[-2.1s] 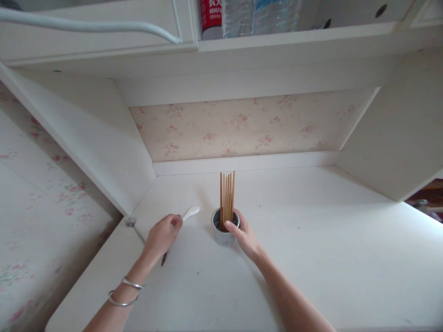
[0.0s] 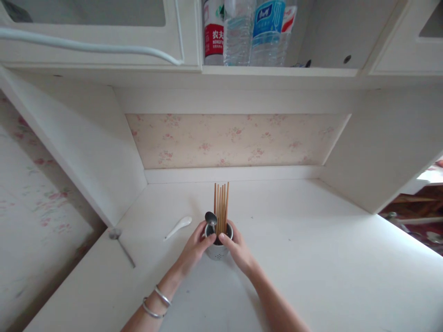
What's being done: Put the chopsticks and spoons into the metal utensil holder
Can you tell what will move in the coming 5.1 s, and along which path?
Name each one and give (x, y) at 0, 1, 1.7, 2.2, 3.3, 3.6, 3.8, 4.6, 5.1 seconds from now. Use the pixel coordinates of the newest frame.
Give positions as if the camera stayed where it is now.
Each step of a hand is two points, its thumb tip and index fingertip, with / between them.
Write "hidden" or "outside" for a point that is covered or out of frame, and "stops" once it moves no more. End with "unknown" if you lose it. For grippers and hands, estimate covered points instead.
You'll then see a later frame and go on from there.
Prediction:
metal spoon with round bowl: (123, 247) (111, 244) (108, 243) (214, 208) (226, 214) (225, 213) (225, 212) (232, 213) (232, 213)
white ceramic spoon: (179, 226) (179, 226) (179, 226) (179, 226) (179, 226) (179, 226) (179, 226) (181, 223) (189, 210)
left hand: (215, 232)/(217, 220) (212, 242)/(216, 223) (213, 241)/(216, 223) (213, 242)/(216, 221) (216, 241)/(217, 222) (216, 240)/(218, 222) (216, 239)/(218, 221) (179, 229)/(177, 231) (193, 213)/(192, 215)
right hand: (221, 234)/(219, 221) (108, 255)/(112, 254) (110, 260)/(116, 246) (216, 204)/(217, 203) (228, 218)/(224, 220) (228, 219)/(223, 220) (225, 223)/(223, 218) (218, 234)/(222, 217) (219, 234)/(223, 217)

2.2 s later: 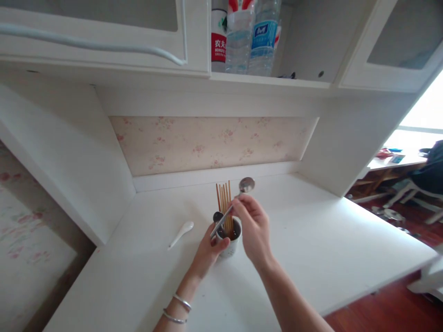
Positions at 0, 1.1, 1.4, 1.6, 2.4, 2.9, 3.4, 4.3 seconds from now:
metal spoon with round bowl: (233, 206) (238, 210) (237, 209) (238, 209) (246, 209) stops
white ceramic spoon: (182, 232) (182, 232) (182, 232) (182, 232) (186, 228) (200, 213) (230, 224) (233, 228)
left hand: (229, 239)/(226, 220) (230, 238)/(226, 220) (230, 238)/(226, 220) (230, 237)/(227, 220) (184, 235)/(182, 236) (206, 214)/(203, 217) (230, 224)/(226, 227) (207, 228)/(204, 237)
right hand: (234, 202)/(233, 201) (237, 215)/(232, 218) (237, 216)/(232, 218) (235, 220)/(230, 216) (230, 231)/(229, 216) (231, 232)/(230, 215) (232, 233)/(230, 216) (224, 242)/(229, 223)

